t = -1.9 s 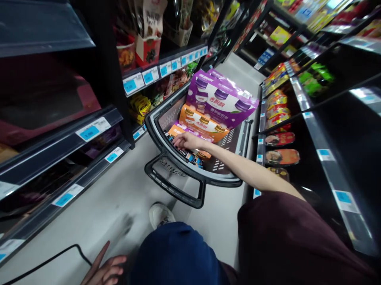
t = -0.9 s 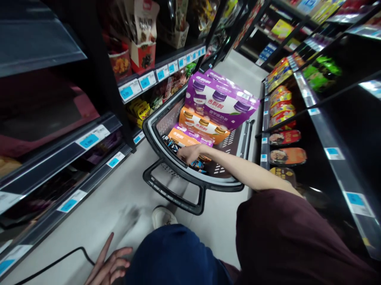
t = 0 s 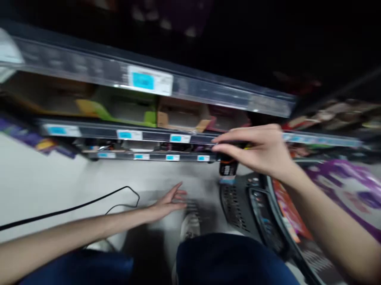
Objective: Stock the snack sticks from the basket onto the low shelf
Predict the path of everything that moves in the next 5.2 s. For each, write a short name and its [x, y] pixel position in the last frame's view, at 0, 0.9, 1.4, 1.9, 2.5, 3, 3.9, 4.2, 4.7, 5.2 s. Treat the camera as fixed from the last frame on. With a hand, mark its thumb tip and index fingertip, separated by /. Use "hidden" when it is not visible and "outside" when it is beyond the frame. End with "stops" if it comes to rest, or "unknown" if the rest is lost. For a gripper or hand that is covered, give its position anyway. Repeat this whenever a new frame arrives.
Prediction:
black and blue snack stick packet: [228, 166] [154, 189] [156, 183] [157, 182] [155, 183] [157, 185] [157, 183] [152, 179] [131, 169] [85, 152]
left hand: [185, 206]/[182, 184] [157, 211]/[157, 202] [159, 205]/[157, 203] [156, 194]/[156, 198] [151, 194]/[156, 197] [152, 196]/[157, 200] [155, 204]/[153, 193] [150, 189]/[147, 181] [122, 177]/[123, 169] [82, 156]/[84, 148]
right hand: [212, 153]/[209, 149] [147, 173]/[150, 176] [160, 159]/[154, 170] [155, 161]/[158, 163] [149, 169]/[153, 165] [149, 169]/[154, 168] [153, 171]/[160, 173] [154, 165]/[157, 171] [155, 190]/[157, 192] [166, 197]/[166, 196]

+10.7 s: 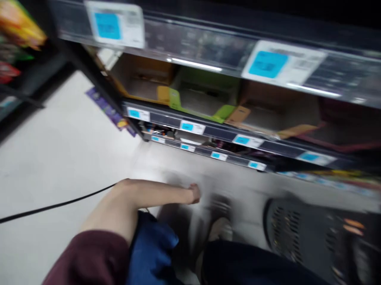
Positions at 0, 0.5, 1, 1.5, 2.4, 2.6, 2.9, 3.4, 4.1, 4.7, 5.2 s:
black and blue snack stick packet: hidden hidden outside [193, 162] [200, 167] [199, 166] [199, 167] [200, 173] stops

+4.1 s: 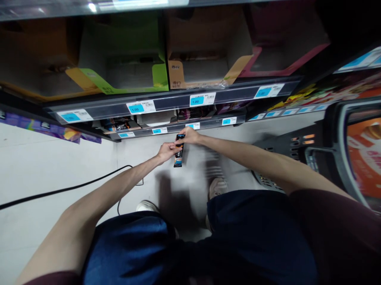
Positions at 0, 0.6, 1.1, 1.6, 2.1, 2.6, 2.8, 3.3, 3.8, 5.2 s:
black and blue snack stick packet: [179, 150] [178, 153] [178, 153] [178, 153] [178, 154] [178, 153] [178, 153] [177, 147] [176, 141] [179, 145]
left hand: [184, 149]/[181, 149] [184, 151]/[182, 148] [183, 152]/[180, 150] [183, 155]/[180, 150] [183, 156]/[181, 151] [182, 156]/[179, 152] [182, 155]/[180, 151] [181, 157]/[176, 145] [177, 150]/[177, 144] [184, 164]/[181, 155]
right hand: [174, 144]/[176, 141] [172, 137]/[176, 141] [173, 136]/[179, 138] [173, 138]/[178, 137] [174, 139]/[179, 137] [174, 142]/[177, 139] [174, 142]/[177, 139] [180, 135]/[179, 131] [181, 130]/[180, 131] [178, 132]/[179, 128]

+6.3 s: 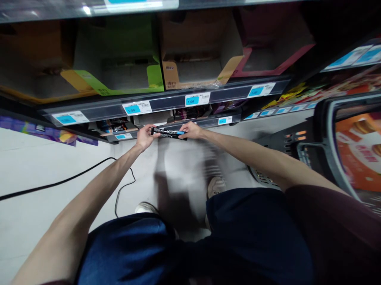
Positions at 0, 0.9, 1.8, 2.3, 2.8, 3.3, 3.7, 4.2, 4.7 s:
black and blue snack stick packet: [167, 133] [173, 137] [176, 142] stops
left hand: [161, 135]/[156, 127] [165, 137]/[163, 133] [173, 142]/[171, 140] [171, 141]/[170, 140] stops
right hand: [179, 138]/[179, 135] [183, 142]/[184, 140] [185, 149]/[185, 148] [185, 148]/[185, 147] [186, 150]/[186, 146] [186, 148]/[186, 145] [186, 148]/[186, 145] stops

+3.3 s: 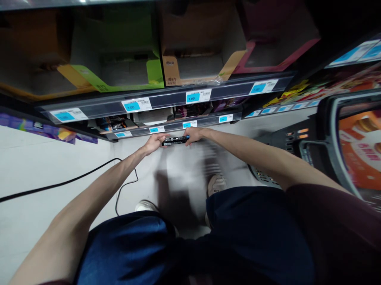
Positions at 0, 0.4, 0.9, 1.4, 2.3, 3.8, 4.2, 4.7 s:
black and blue snack stick packet: [176, 140] [176, 140] [176, 140] [176, 140] [173, 141] [177, 147] [175, 148] [175, 153]
left hand: [169, 136]/[171, 137] [168, 135]/[170, 136] [168, 136]/[170, 136] [170, 137]/[169, 139] [170, 146]/[169, 137] [173, 155]/[174, 149] [171, 153]/[171, 151] [179, 155]/[177, 154]

